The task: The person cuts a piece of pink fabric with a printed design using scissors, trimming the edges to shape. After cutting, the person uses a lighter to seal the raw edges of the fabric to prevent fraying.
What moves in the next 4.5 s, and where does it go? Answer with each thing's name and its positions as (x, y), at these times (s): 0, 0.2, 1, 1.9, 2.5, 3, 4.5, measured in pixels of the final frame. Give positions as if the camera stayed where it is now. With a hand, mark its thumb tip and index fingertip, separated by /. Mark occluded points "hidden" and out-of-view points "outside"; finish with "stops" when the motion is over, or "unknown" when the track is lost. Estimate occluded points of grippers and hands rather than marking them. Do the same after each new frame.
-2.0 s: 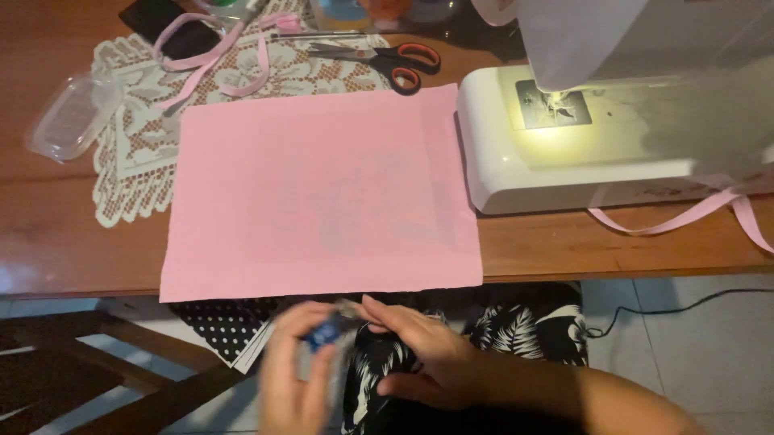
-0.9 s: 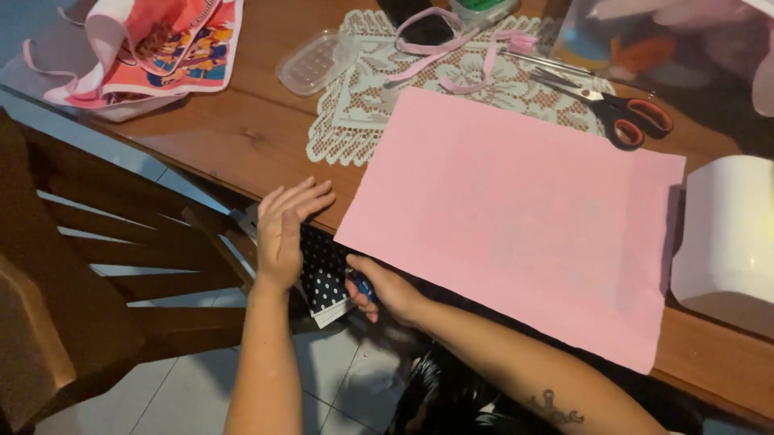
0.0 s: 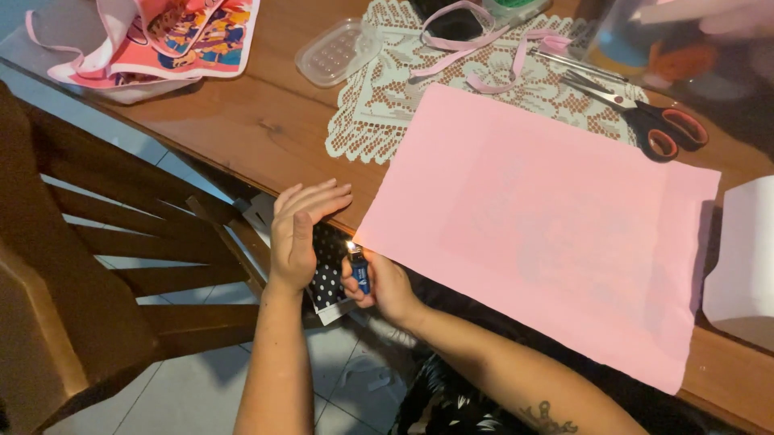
blue lighter: (360, 272) (362, 273) (370, 281) (379, 286) (386, 291) (392, 294) (407, 300)
left hand: (295, 210)/(353, 197) (297, 210)/(354, 198) (295, 213)/(351, 201) (294, 213)/(349, 199) (294, 212)/(349, 199) (317, 209)/(349, 198) (324, 207)/(347, 197)
right hand: (361, 249)/(341, 272) (364, 250)/(343, 271) (372, 257)/(351, 278) (382, 263)/(360, 285) (390, 267)/(368, 287) (397, 269)/(375, 290) (413, 275)/(391, 296)

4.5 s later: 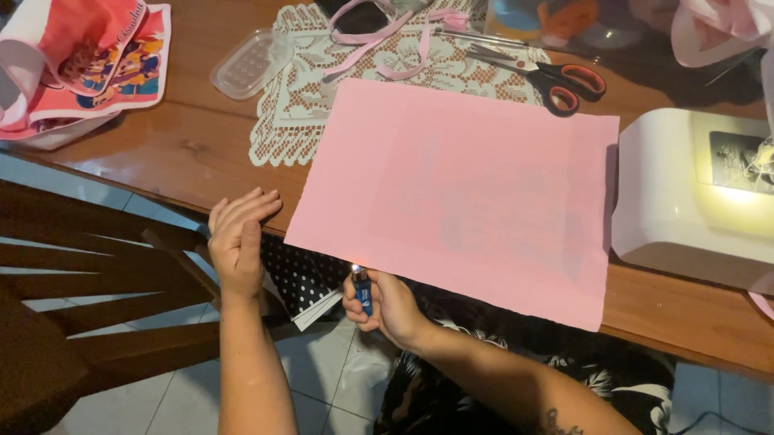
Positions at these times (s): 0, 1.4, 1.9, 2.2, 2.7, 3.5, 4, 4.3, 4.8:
blue lighter: (362, 292) (376, 296) (385, 299) (388, 300) (396, 302) (408, 304) (413, 307) (417, 308) (424, 308)
right hand: (364, 268)/(346, 291) (381, 272)/(362, 294) (390, 273)/(369, 297) (393, 274)/(373, 297) (400, 277)/(381, 299) (407, 288)/(397, 309) (414, 289)/(405, 311) (417, 291)/(409, 312) (425, 294)/(416, 313)

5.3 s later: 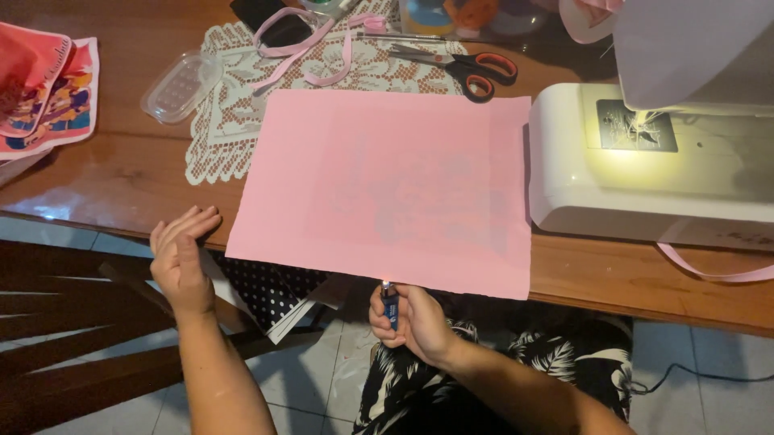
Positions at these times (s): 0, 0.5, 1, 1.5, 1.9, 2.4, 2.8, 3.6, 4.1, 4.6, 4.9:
blue lighter: (391, 307) (399, 310) (408, 311) (416, 312) (423, 313) (430, 314) (436, 314) (448, 315) (454, 316) (469, 316) (477, 318)
right hand: (391, 291)/(383, 313) (400, 293)/(392, 315) (408, 292)/(401, 317) (416, 293)/(409, 318) (424, 294)/(417, 320) (432, 295)/(424, 322) (437, 295)/(430, 321) (451, 299)/(442, 323) (457, 299)/(449, 323) (473, 299)/(463, 325) (480, 301)/(470, 326)

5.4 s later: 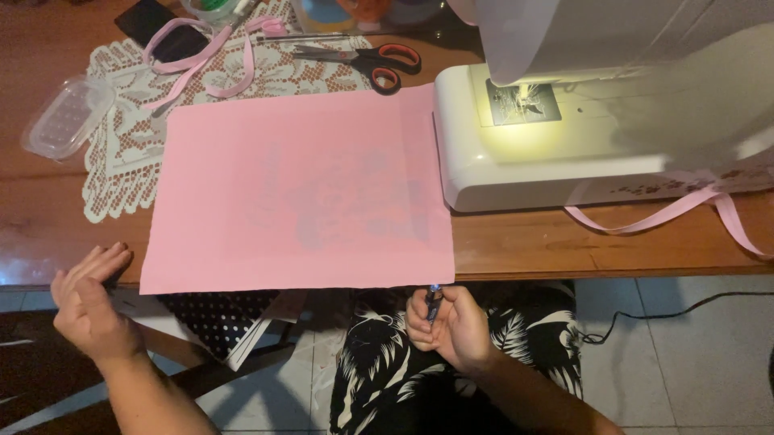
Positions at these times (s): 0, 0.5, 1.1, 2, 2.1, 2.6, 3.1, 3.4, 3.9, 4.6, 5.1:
blue lighter: (433, 306) (445, 302) (400, 310) (383, 336) (382, 340) (380, 302) (411, 330) (376, 357) (265, 340) (241, 332) (242, 327)
left hand: (80, 277)/(126, 260) (82, 276)/(125, 259) (82, 277)/(128, 261) (227, 262)/(231, 239) (221, 242)/(215, 229) (243, 176)/(241, 146) (236, 155)/(227, 119) (194, 201)/(191, 155) (176, 203)/(166, 166) (170, 194)/(156, 166) (166, 196)/(156, 169)
right hand: (436, 292)/(428, 317) (448, 291)/(438, 314) (401, 292)/(393, 318) (375, 387)/(385, 308) (364, 381)/(370, 288) (360, 328)/(376, 254) (403, 331)/(396, 313) (373, 369)/(371, 357) (247, 321)/(259, 356) (227, 310)/(231, 344) (232, 304)/(231, 338)

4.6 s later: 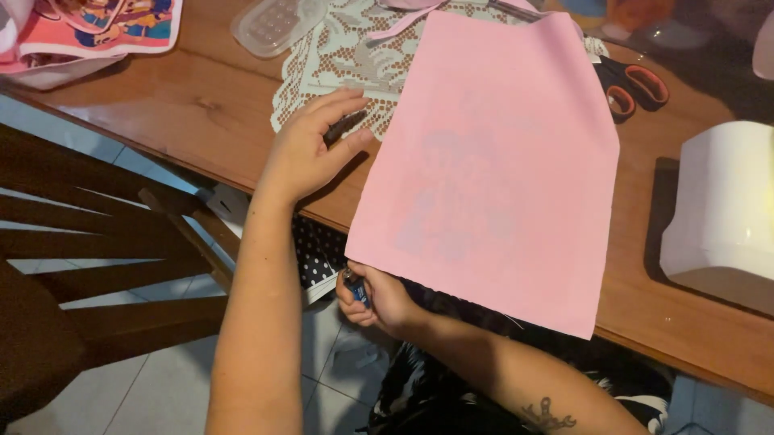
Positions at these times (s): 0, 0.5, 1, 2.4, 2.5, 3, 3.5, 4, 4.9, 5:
blue lighter: (357, 289) (357, 284) (361, 287) (386, 292) (387, 292) (397, 298) (404, 303) (411, 306) stops
left hand: (373, 136)/(368, 102) (372, 137)/(369, 105) (368, 139)/(362, 111) (363, 131)/(358, 105) (362, 131)/(358, 105) (359, 131)/(355, 108) (353, 131)/(350, 109) stops
right hand: (350, 262)/(344, 296) (355, 258)/(345, 290) (363, 255)/(348, 293) (395, 256)/(372, 299) (397, 257)/(373, 300) (405, 263)/(382, 304) (414, 267)/(389, 309) (421, 270)/(397, 311) (410, 274)/(391, 312) (416, 274)/(395, 313)

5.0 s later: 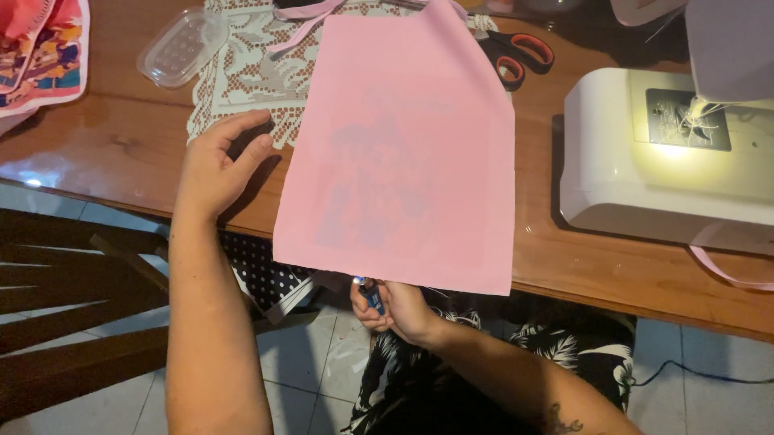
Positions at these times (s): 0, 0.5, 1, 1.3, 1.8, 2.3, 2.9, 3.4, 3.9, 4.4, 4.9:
blue lighter: (371, 296) (387, 299) (399, 300) (407, 301) (416, 302) (427, 302) (445, 305) (456, 306) (469, 307) (485, 305) (490, 306)
right hand: (372, 263)/(359, 304) (391, 265)/(375, 307) (407, 265)/(386, 309) (413, 263)/(392, 309) (419, 270)/(402, 310) (431, 277)/(414, 310) (445, 285)/(441, 320) (457, 290)/(452, 322) (473, 288)/(464, 322) (488, 295)/(482, 322) (494, 295)/(485, 323)

